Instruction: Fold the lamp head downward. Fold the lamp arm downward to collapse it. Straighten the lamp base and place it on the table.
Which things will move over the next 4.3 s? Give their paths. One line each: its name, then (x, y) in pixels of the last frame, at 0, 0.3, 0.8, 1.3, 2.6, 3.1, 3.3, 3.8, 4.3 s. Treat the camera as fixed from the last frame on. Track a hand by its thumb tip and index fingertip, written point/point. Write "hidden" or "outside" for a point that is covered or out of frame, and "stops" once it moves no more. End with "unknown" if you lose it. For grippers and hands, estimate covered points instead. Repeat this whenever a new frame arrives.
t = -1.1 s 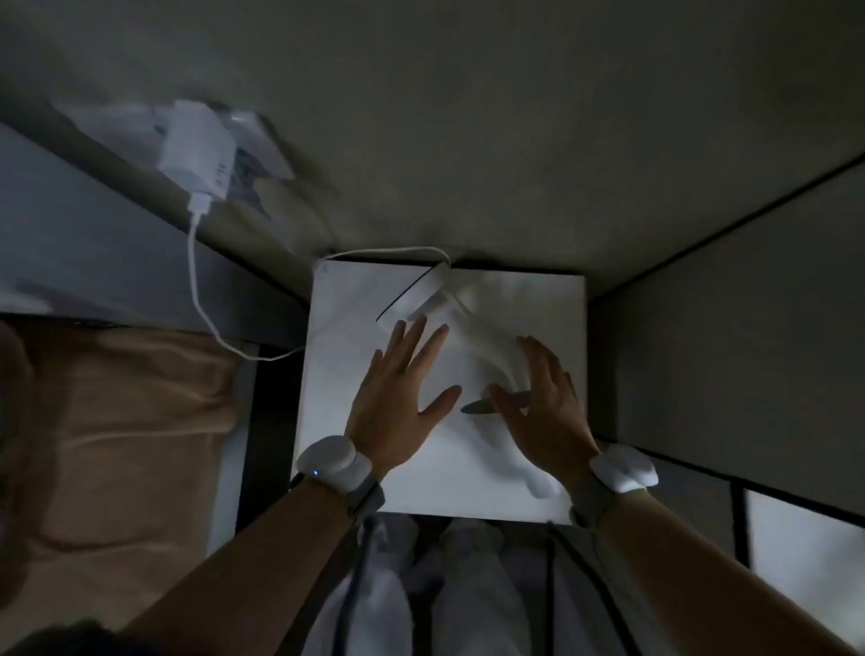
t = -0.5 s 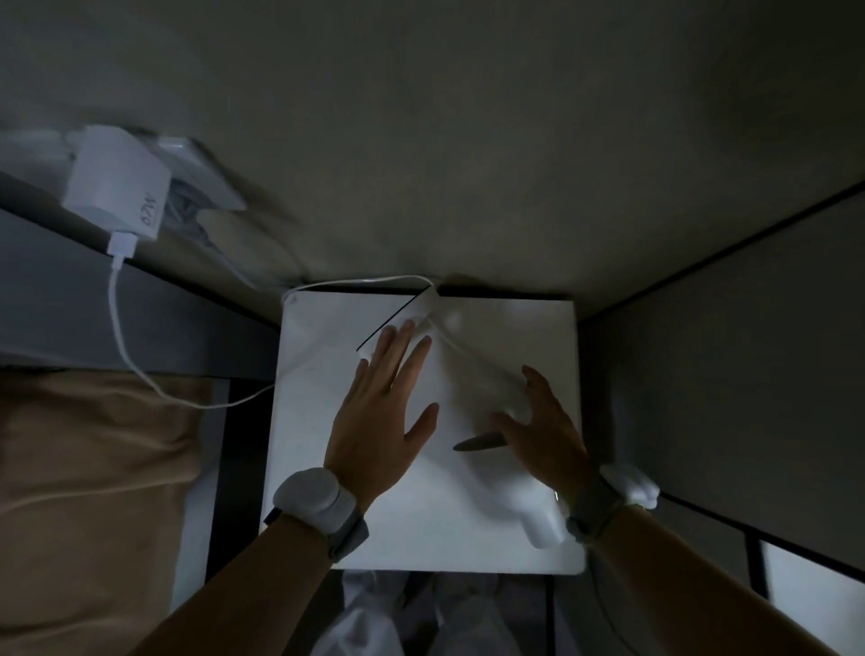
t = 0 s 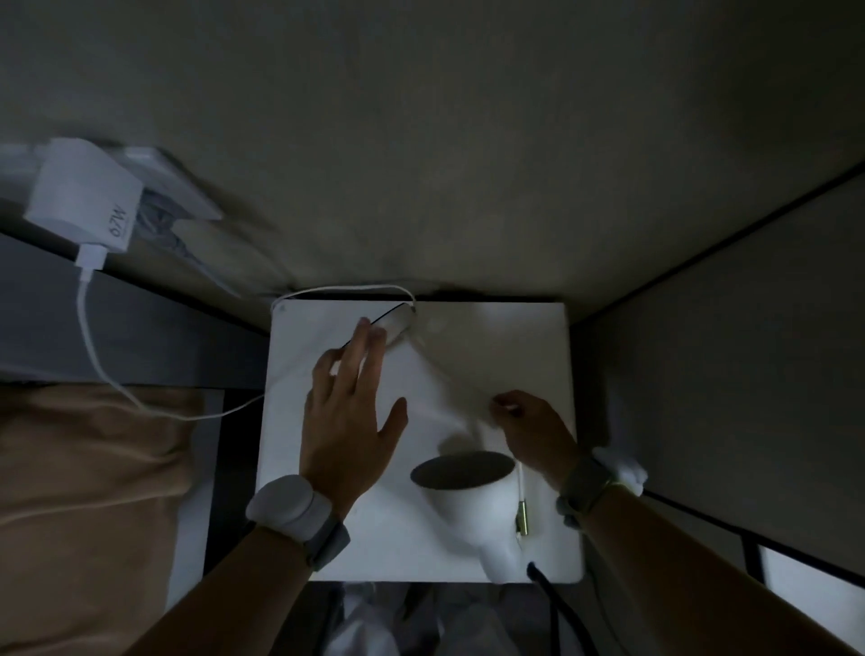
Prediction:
white desk lamp with gold hinge: (476, 453) (466, 463) (455, 523) (426, 555) (423, 479) (400, 449) (405, 451) (382, 487) (379, 515)
left hand: (405, 403)/(376, 334) (392, 416)/(352, 347) (383, 411)/(334, 357) (387, 410)/(387, 363) (405, 389)/(408, 378) (373, 356)/(386, 335) (358, 387)/(382, 335) (461, 583)/(437, 386) outside/(431, 415)
right hand: (491, 402)/(486, 404) (483, 420)/(475, 438) (463, 466)/(451, 487) (399, 475)/(391, 505) (414, 360)/(399, 379) (405, 345)/(399, 356) (436, 352)/(430, 354) (426, 409)/(397, 327) (450, 453)/(424, 351)

